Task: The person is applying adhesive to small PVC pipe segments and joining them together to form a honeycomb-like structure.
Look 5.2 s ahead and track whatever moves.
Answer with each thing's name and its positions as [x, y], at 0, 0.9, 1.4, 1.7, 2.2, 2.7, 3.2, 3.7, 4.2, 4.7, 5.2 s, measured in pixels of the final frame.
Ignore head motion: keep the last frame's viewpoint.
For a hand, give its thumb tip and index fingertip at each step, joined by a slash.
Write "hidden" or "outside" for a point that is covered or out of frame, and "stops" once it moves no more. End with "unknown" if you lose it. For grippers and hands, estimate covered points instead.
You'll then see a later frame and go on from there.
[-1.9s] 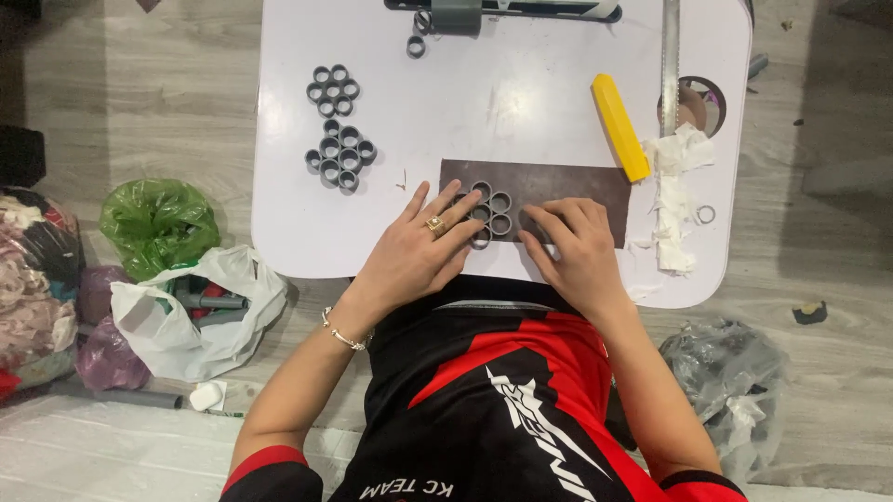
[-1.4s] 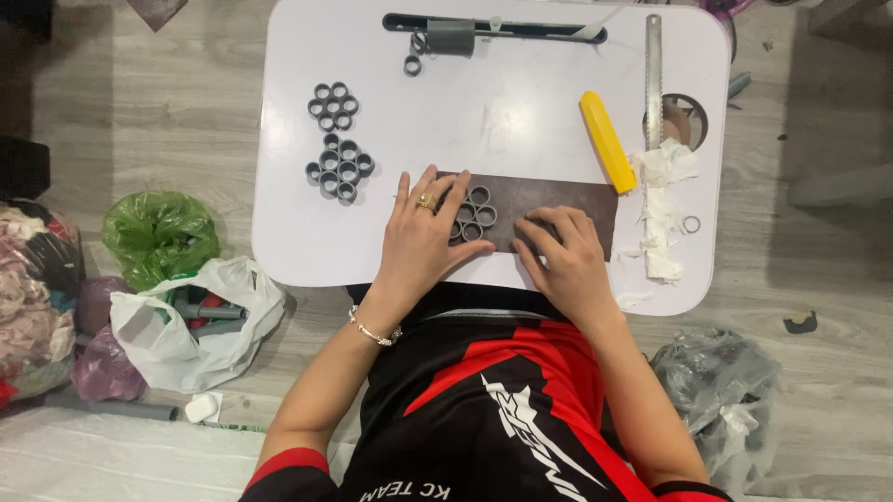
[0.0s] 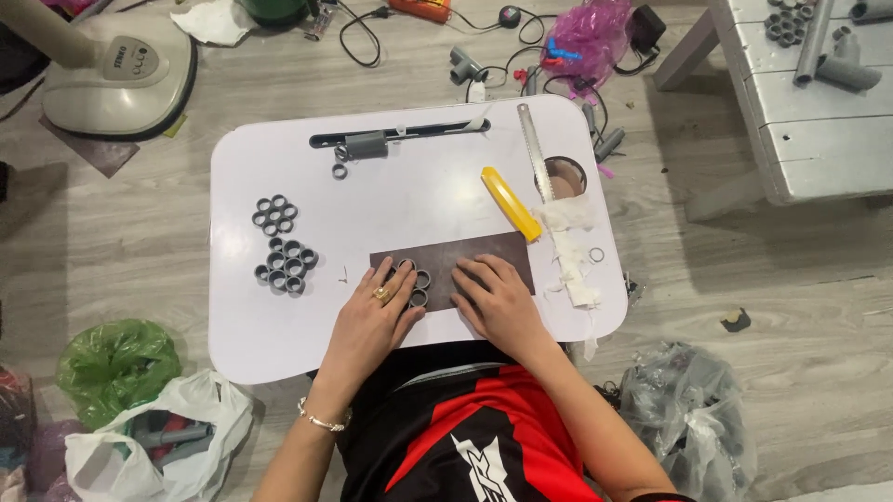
gray PVC ring honeycomb cluster: [409, 283] [406, 282] [438, 318] [444, 308] [440, 320] [434, 311] [427, 318] [419, 319] [423, 303] [430, 296] [437, 288]
left hand: [426, 308]/[416, 274] [424, 303]/[415, 269] [458, 347]/[437, 282] [449, 339]/[429, 290] [435, 322]/[428, 327] [423, 310]/[421, 324] [418, 313]/[415, 309] [414, 303]/[417, 303] [420, 305]/[419, 302] stops
right hand: [454, 293]/[452, 272] [454, 295]/[450, 274] [445, 293]/[447, 302] [458, 288]/[463, 305] [452, 296]/[462, 314] [459, 291]/[455, 308] [455, 302]/[465, 329] [438, 313]/[441, 320] [445, 300]/[449, 310] unknown

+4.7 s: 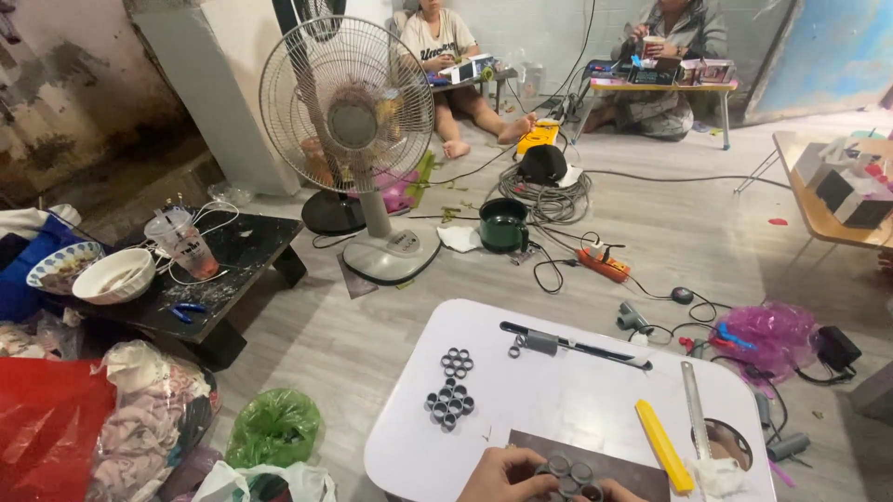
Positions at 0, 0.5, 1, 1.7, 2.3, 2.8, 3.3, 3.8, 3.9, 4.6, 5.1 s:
left hand: [558, 477]/[556, 472] [559, 474]/[561, 475] [565, 482]/[568, 485] [555, 461]/[555, 464] [550, 464]/[555, 461] [552, 463]/[554, 478] outside/[570, 487] [574, 499]/outside [571, 498]/outside [569, 483]/[562, 501] [567, 495]/[556, 497]

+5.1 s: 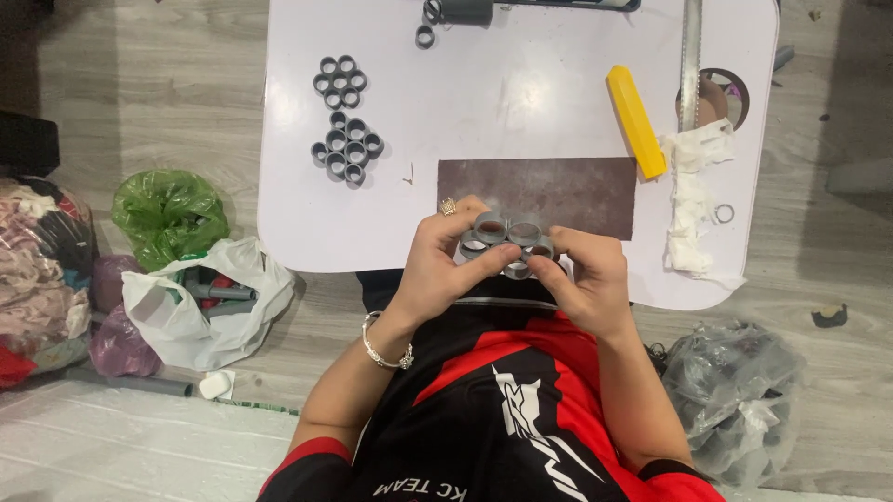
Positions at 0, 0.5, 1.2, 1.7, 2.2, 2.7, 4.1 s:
gray PVC ring honeycomb cluster: [505, 245] [494, 237] [495, 258] [502, 264] [475, 223] [492, 271] [494, 272]
white glue bottle with thin nozzle: outside outside outside outside outside outside [666, 210]
left hand: [518, 251]/[504, 254] [510, 238]/[493, 245] [507, 236]/[509, 240] [509, 241]/[512, 236] [478, 211]/[486, 193] [491, 285]/[497, 227] [495, 280]/[495, 222]
right hand: [532, 253]/[537, 270] [515, 246]/[521, 265] [525, 252]/[526, 264] [528, 252]/[527, 263] [638, 59]/[658, 48] outside [710, 217]/[715, 201]

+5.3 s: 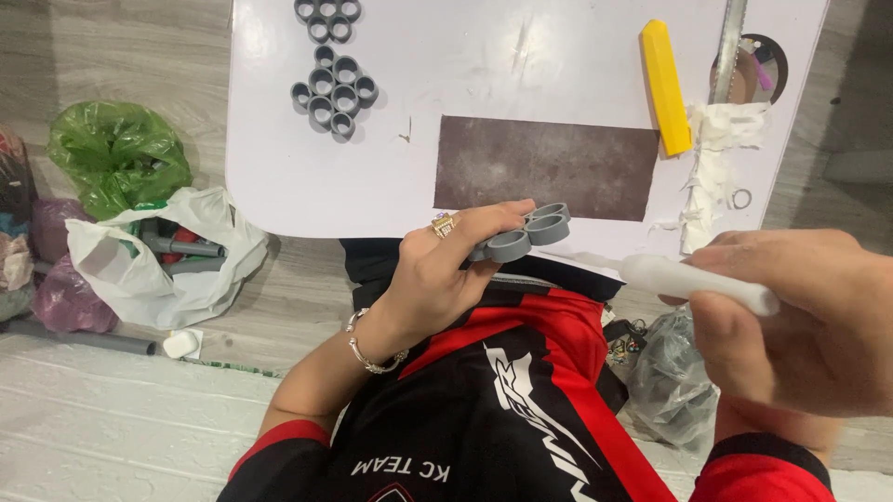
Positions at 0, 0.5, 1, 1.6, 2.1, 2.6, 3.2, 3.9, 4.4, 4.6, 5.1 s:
white glue bottle with thin nozzle: [689, 280] [663, 281] [671, 274] [679, 271] [685, 266] [684, 267] [675, 269] [670, 270] [662, 277] [655, 281] [676, 297]
left hand: [508, 242]/[515, 222] [508, 242]/[520, 226] [497, 245]/[523, 229] [497, 249]/[526, 230] [498, 250]/[527, 229] [499, 251]/[527, 229] [513, 248]/[527, 229] [511, 250]/[524, 227] [515, 251]/[510, 231] [519, 252]/[509, 231] [524, 250]/[506, 234]
right hand: [704, 298]/[690, 269] [666, 296]/[674, 255] [683, 288]/[675, 283] [690, 274]/[682, 279] [701, 266]/[668, 259] [695, 272]/[691, 289] [685, 274]/[689, 288] [677, 278]/[685, 295] [669, 285]/[677, 305] [657, 291]/[671, 289] [673, 304]/[683, 328]

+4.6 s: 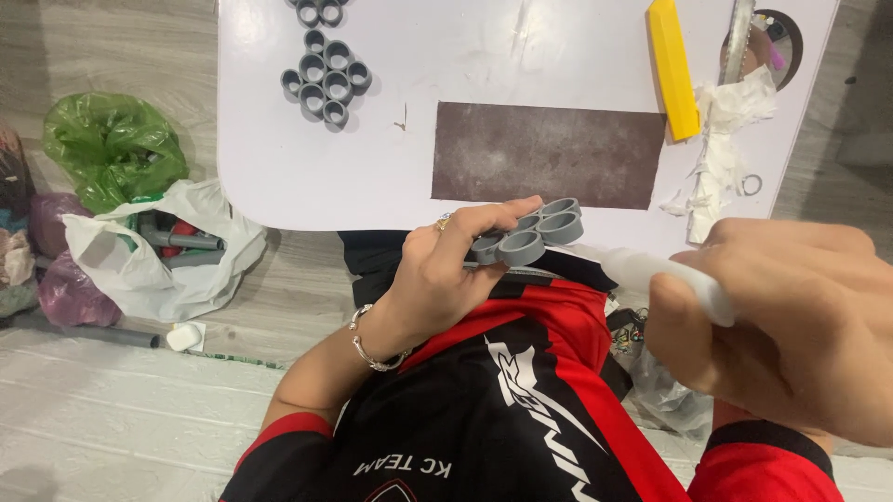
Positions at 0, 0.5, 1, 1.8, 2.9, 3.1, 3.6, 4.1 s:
gray PVC ring honeycomb cluster: [526, 233] [526, 233] [507, 204] [502, 151] [495, 151] stops
white glue bottle with thin nozzle: [663, 279] [681, 296] [783, 183] [708, 155] [683, 155] [673, 154] [667, 154] outside
left hand: [520, 244]/[509, 222] [525, 242]/[506, 226] [515, 220]/[487, 205] [496, 174]/[484, 153] [495, 158]/[493, 140] stops
right hand: [664, 287]/[680, 285] [681, 301]/[692, 325] [851, 166]/[788, 195] [749, 147]/[709, 158] [714, 144]/[681, 164] [703, 139]/[673, 162] [695, 142]/[668, 161] outside

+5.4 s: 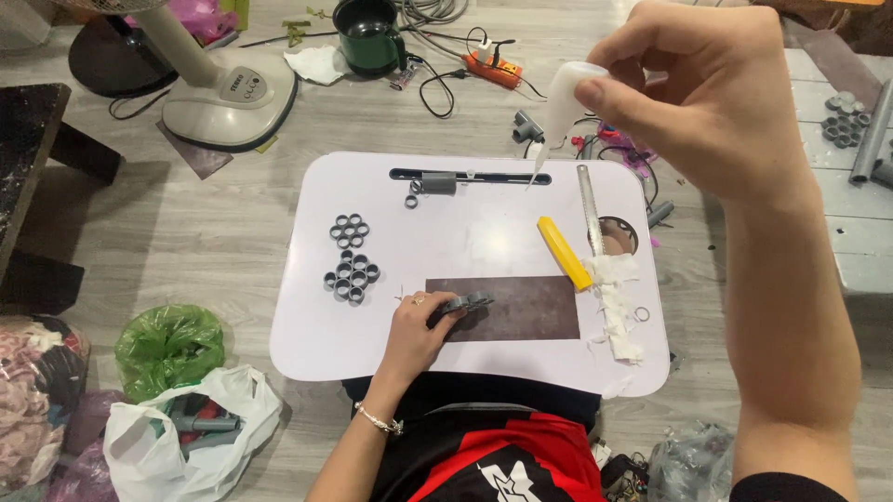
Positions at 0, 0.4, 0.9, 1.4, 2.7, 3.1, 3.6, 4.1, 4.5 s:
white glue bottle with thin nozzle: [568, 100] [584, 87] [623, 74] outside outside outside [699, 91] [632, 142] [625, 163]
right hand: [572, 81]/[594, 81] [593, 74]/[608, 71] [619, 102]/[633, 89] [767, 9]/[754, 17] [876, 15]/[857, 16] [812, 52]/[795, 42] [682, 118]/[660, 110] [613, 160]/[603, 135] [622, 169]/[598, 166]

